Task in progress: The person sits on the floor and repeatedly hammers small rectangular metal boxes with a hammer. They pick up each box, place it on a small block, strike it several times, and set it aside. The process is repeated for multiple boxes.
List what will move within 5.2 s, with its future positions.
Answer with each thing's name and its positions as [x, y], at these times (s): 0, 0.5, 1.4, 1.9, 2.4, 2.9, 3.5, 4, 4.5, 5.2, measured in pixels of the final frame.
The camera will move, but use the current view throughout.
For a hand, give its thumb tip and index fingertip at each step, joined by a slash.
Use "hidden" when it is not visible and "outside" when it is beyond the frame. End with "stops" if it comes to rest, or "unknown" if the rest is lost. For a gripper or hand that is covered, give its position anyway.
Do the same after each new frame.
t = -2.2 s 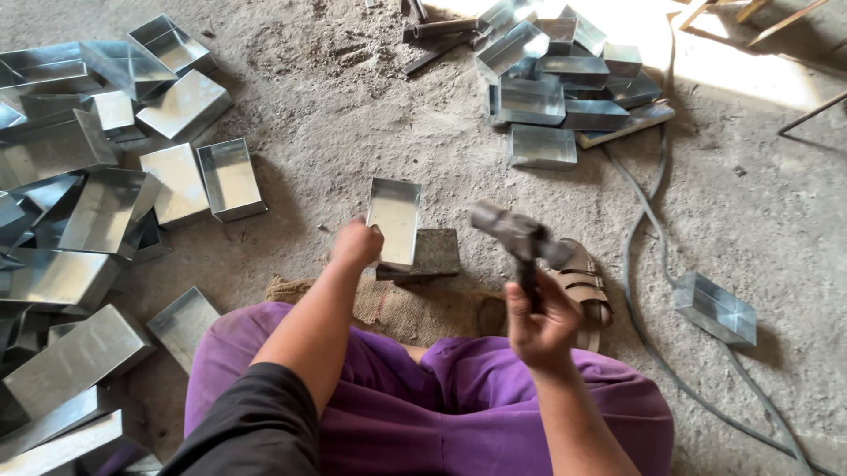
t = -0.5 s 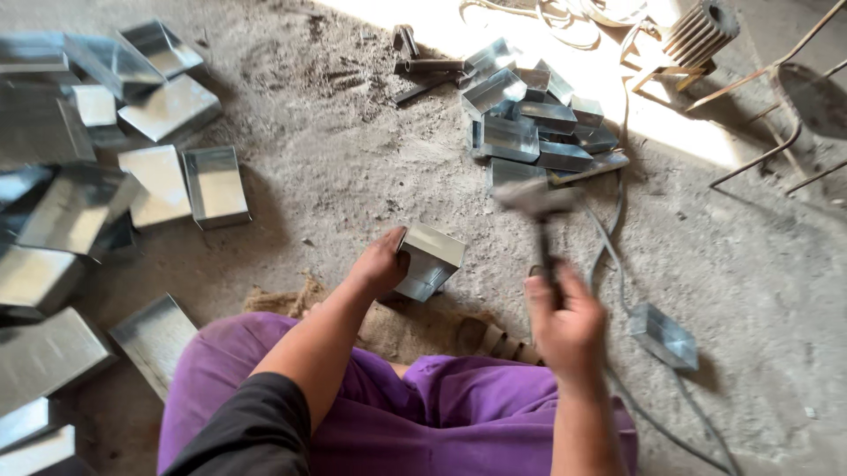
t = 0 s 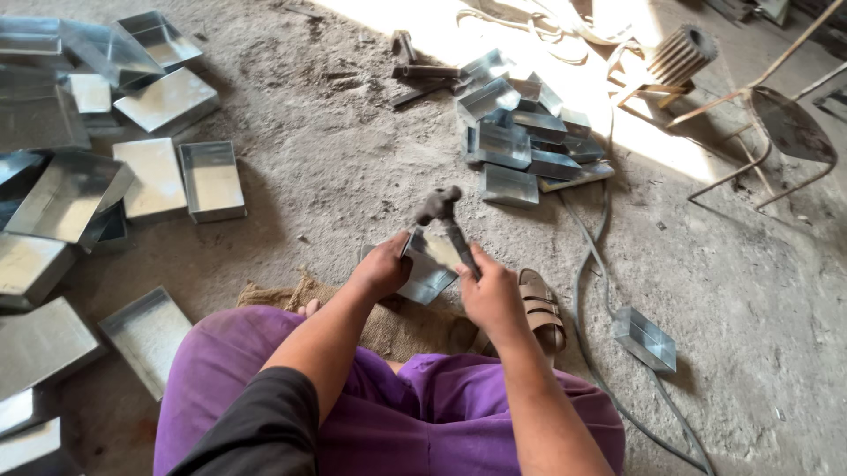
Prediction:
ball-peen hammer: [457, 238] [624, 263] [474, 276] [450, 278] [447, 290] [452, 286] [474, 273] [456, 313] [526, 256] [504, 268]
small rectangular metal box: [426, 267] [368, 256] [377, 276] [385, 276] [373, 263] [361, 262] [337, 274] [366, 238] [398, 253] [401, 265]
left hand: [406, 258]/[410, 238] [389, 246]/[404, 242] [395, 254]/[401, 242] [389, 308]/[411, 242] [383, 299]/[394, 230] [370, 295]/[380, 226] [369, 260]/[342, 245] [390, 278]/[384, 208] [411, 294]/[397, 213] [401, 300]/[406, 228]
right hand: [462, 262]/[472, 243] [585, 286]/[603, 262] [471, 291]/[478, 281] [453, 293]/[459, 276] [451, 301]/[458, 286] [451, 297]/[453, 285] [453, 287]/[452, 276] [445, 308]/[445, 312] [515, 277]/[514, 278] [498, 276]/[501, 271]

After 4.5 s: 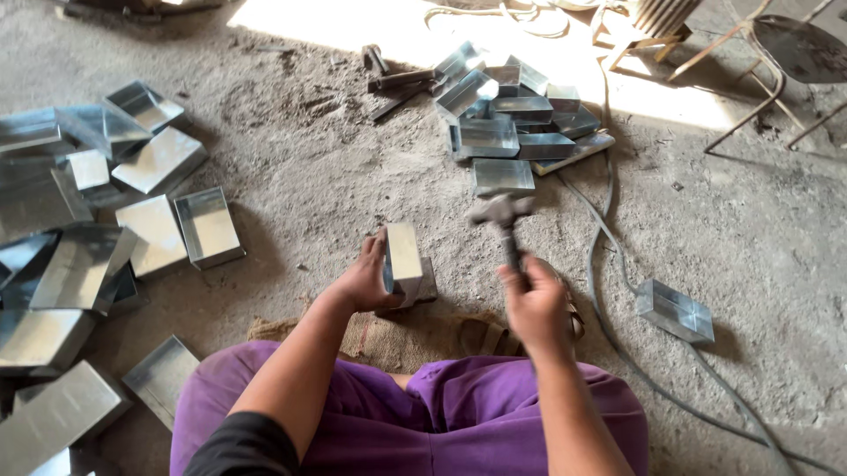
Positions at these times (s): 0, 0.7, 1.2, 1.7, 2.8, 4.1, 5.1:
ball-peen hammer: [511, 247] [495, 262] [487, 261] [489, 261] [462, 303] [452, 286] [465, 293]
small rectangular metal box: [402, 262] [405, 272] [381, 278] [380, 265] [383, 277] [541, 120] [541, 120]
small rectangular metal box: [164, 378] [164, 378] [164, 378] [164, 378] [164, 378] [164, 378] [365, 259]
left hand: [408, 302]/[383, 225] [400, 309]/[395, 237] [413, 264]/[379, 238] [379, 263]/[345, 223] [374, 313]/[371, 247] [268, 435]/[251, 405] [408, 267]/[406, 261]
right hand: [502, 271]/[503, 271] [490, 271]/[493, 265] [479, 275]/[485, 270] [482, 276]/[486, 271] [451, 301]/[457, 306] [456, 309]/[456, 284] [457, 291]/[454, 294]

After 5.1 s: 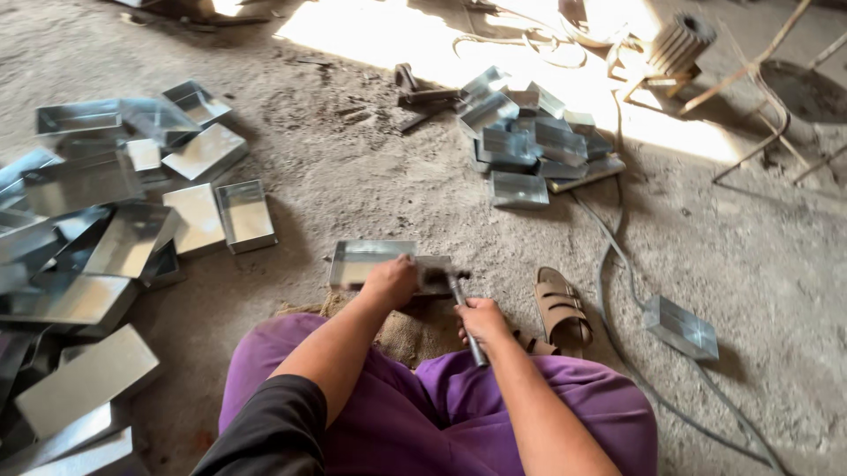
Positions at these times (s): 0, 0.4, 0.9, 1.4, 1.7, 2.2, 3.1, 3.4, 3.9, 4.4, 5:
ball-peen hammer: [463, 307] [507, 243] [463, 277] [460, 284] [495, 265] [465, 283] [441, 287] [464, 284] [573, 277] [456, 277] [464, 277]
small rectangular metal box: [371, 264] [379, 264] [377, 272] [383, 268] [405, 248] [403, 248] [364, 288] [389, 264] [404, 250] stops
left hand: [410, 278]/[408, 272] [396, 305]/[381, 239] [389, 310]/[385, 242] [389, 309]/[385, 237] [410, 294]/[383, 224] [412, 290]/[383, 225] [376, 270]/[352, 263] [390, 283]/[363, 229] [413, 288]/[386, 230] stops
right hand: [455, 304]/[453, 307] [489, 282]/[507, 251] [469, 305]/[473, 277] [465, 312]/[471, 289] [493, 294]/[499, 275] [469, 308]/[473, 284] [443, 314]/[448, 297] [463, 306]/[470, 288] [500, 293]/[497, 304] [463, 306]/[466, 282] [468, 303]/[473, 281]

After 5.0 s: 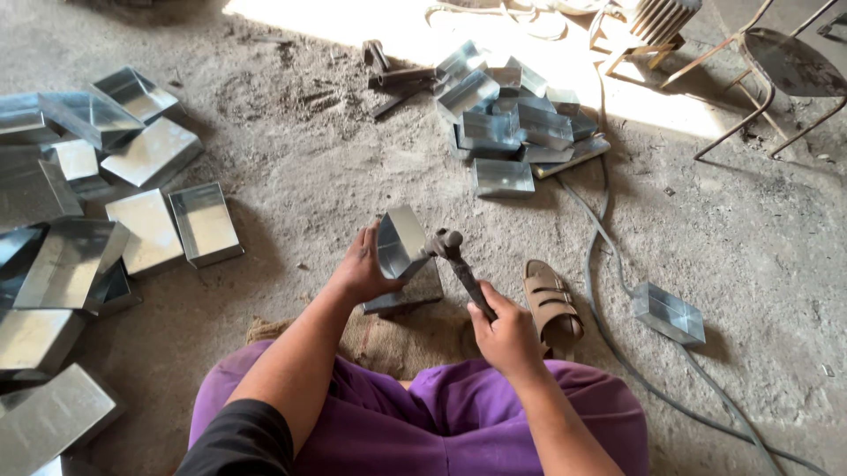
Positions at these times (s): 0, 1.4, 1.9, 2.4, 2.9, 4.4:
ball-peen hammer: [464, 275] [458, 282] [537, 229] [439, 226] [419, 236] [430, 288]
small rectangular metal box: [401, 243] [382, 280] [417, 263] [419, 256] [410, 259] [375, 250]
left hand: [406, 282]/[373, 216] [369, 262]/[366, 256] [393, 260]/[392, 240] [392, 259]/[383, 230] [385, 257]/[380, 235] [351, 247]/[348, 237]
right hand: [470, 304]/[474, 279] [458, 306]/[463, 296] [526, 277]/[525, 269] [453, 260]/[456, 236] [434, 266]/[433, 245] [440, 312]/[442, 289]

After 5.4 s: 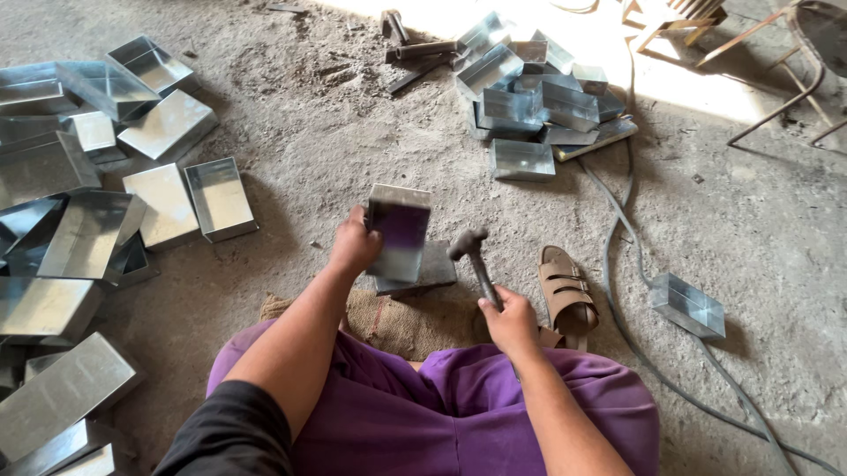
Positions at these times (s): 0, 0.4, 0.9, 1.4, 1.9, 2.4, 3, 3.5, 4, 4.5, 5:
ball-peen hammer: [482, 275] [643, 236] [503, 240] [578, 277] [475, 263] [482, 271] [454, 265] [461, 273] [456, 278] [487, 263] [450, 267]
small rectangular metal box: [397, 234] [431, 249] [425, 250] [386, 250] [384, 251] [400, 255] [402, 265] [397, 258] [383, 250] [381, 269] [360, 269]
left hand: [367, 234]/[369, 223] [404, 242]/[405, 226] [401, 244]/[412, 220] [401, 251]/[411, 245] [398, 251]/[415, 237] [409, 261]/[400, 221] [401, 304]/[404, 237] [393, 299]/[402, 225] [383, 288]/[389, 215] [384, 283]/[373, 221] [373, 264]/[347, 236]
right hand: [480, 299]/[485, 294] [584, 275]/[602, 244] [493, 275]/[499, 251] [526, 281]/[526, 270] [471, 276]/[476, 261] [477, 286]/[484, 276] [456, 275]/[459, 261] [463, 284]/[467, 272] [456, 287]/[460, 275] [484, 280]/[483, 273] [452, 279]/[456, 270]

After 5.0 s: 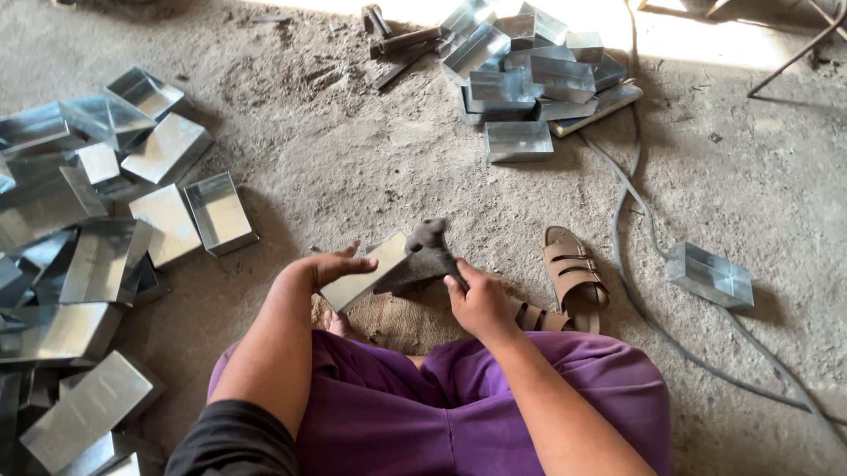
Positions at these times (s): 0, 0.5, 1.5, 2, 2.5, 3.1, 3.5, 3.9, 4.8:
ball-peen hammer: [446, 262] [477, 278] [523, 231] [545, 195] [418, 218] [520, 286] [470, 278] [457, 276] [477, 288]
small rectangular metal box: [364, 272] [392, 261] [423, 248] [425, 251] [422, 250] [404, 264] [384, 249] [382, 249] [404, 284]
left hand: [374, 266]/[350, 241] [378, 234]/[376, 233] [396, 240]/[399, 222] [398, 247]/[398, 223] [400, 250]/[401, 226] [387, 241]/[376, 225] [357, 236]/[343, 226] [355, 237]/[341, 225] [385, 264]/[378, 231]
right hand: [449, 274]/[453, 263] [464, 278]/[469, 288] [509, 254]/[512, 258] [527, 230]/[525, 225] [420, 238]/[427, 228] [508, 278]/[506, 288] [469, 296]/[470, 279] [459, 292]/[460, 283] [466, 295]/[479, 290]

